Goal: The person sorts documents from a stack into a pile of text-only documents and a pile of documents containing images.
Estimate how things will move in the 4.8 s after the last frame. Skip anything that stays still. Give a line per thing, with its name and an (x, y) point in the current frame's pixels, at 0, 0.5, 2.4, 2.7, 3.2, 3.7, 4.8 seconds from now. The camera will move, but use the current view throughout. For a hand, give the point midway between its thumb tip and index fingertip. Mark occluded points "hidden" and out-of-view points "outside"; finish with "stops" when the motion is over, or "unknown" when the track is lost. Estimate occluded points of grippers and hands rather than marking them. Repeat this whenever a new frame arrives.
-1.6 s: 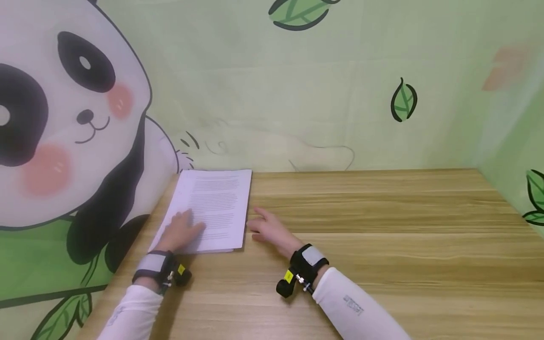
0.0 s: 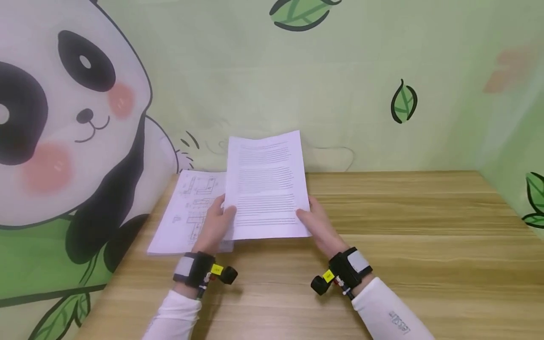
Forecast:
full-page text sheet: (266, 186) (306, 181) (401, 208) (403, 210) stops
left hand: (232, 196) (269, 195) (357, 224) (359, 226) (358, 227) (344, 222) (240, 186)
right hand: (293, 201) (332, 197) (425, 214) (428, 215) (424, 216) (413, 209) (344, 201)

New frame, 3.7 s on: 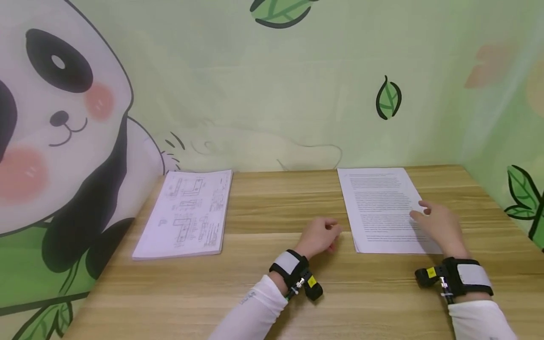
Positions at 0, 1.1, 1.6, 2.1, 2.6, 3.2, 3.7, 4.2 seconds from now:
technical drawing sheet: (187, 212) (187, 212) (187, 212) (187, 212) (187, 212) (190, 211) (202, 210) (221, 202)
left hand: (332, 220) (226, 187) (198, 193) (182, 201) (173, 209) (179, 211) (186, 209) (192, 205)
right hand: (399, 205) (331, 199) (304, 197) (277, 200) (255, 209) (238, 216) (236, 216) (243, 217)

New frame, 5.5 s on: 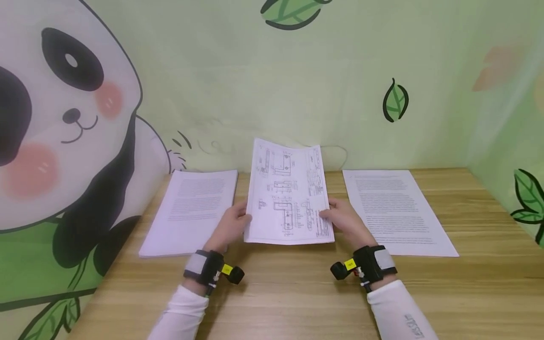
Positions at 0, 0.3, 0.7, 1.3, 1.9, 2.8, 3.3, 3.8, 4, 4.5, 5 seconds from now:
technical drawing sheet: (288, 193) (294, 204) (296, 209) stops
partial-page text sheet: (193, 211) (193, 211) (193, 211) (193, 211) (193, 211) (193, 211) (193, 211) (195, 210) (196, 210) (208, 209) (215, 207)
left hand: (251, 203) (258, 211) (260, 215) (258, 215) (245, 205) (189, 201) (182, 209) (177, 211) (178, 212) (184, 212) (189, 209)
right hand: (312, 204) (317, 211) (318, 214) (322, 209) (316, 200) (260, 210) (241, 215) (232, 216) (231, 216) (231, 218) (241, 216)

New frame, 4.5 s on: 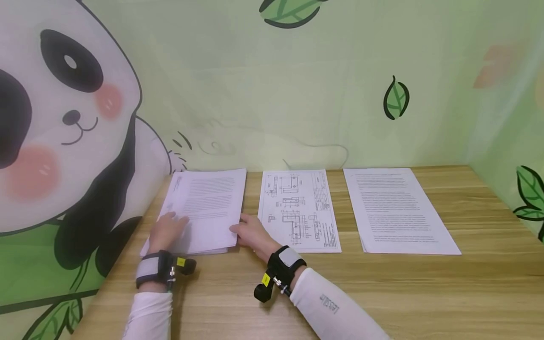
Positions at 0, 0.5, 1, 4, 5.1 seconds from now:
partial-page text sheet: (207, 210) (216, 208) (225, 190) (395, 202) (396, 208)
left hand: (185, 212) (189, 209) (192, 199) (356, 226) (347, 212)
right hand: (232, 218) (242, 216) (259, 203) (426, 210) (399, 193)

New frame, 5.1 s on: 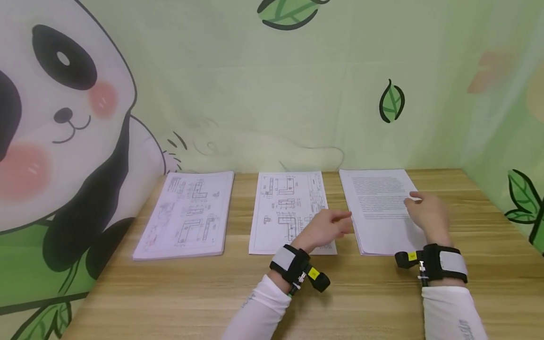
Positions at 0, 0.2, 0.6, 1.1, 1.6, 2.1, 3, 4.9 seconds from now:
technical drawing sheet with red stamp: (189, 212) (189, 212) (189, 212) (189, 212) (189, 212) (189, 212) (189, 212) (220, 191)
left hand: (343, 214) (333, 204) (310, 197) (265, 192) (220, 191) (197, 197) (174, 210) (187, 198)
right hand: (395, 195) (376, 190) (350, 185) (327, 184) (304, 184) (270, 195) (238, 216) (247, 208)

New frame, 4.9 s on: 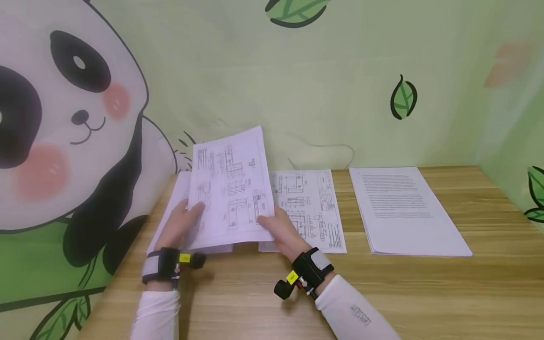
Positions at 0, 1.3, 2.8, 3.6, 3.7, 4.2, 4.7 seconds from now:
technical drawing sheet with red stamp: (230, 190) (303, 191) (302, 207) stops
left hand: (198, 197) (267, 194) (261, 205) (248, 196) (243, 194) (217, 190) (180, 199)
right hand: (256, 207) (326, 195) (327, 206) (320, 204) (318, 201) (288, 199) (259, 201)

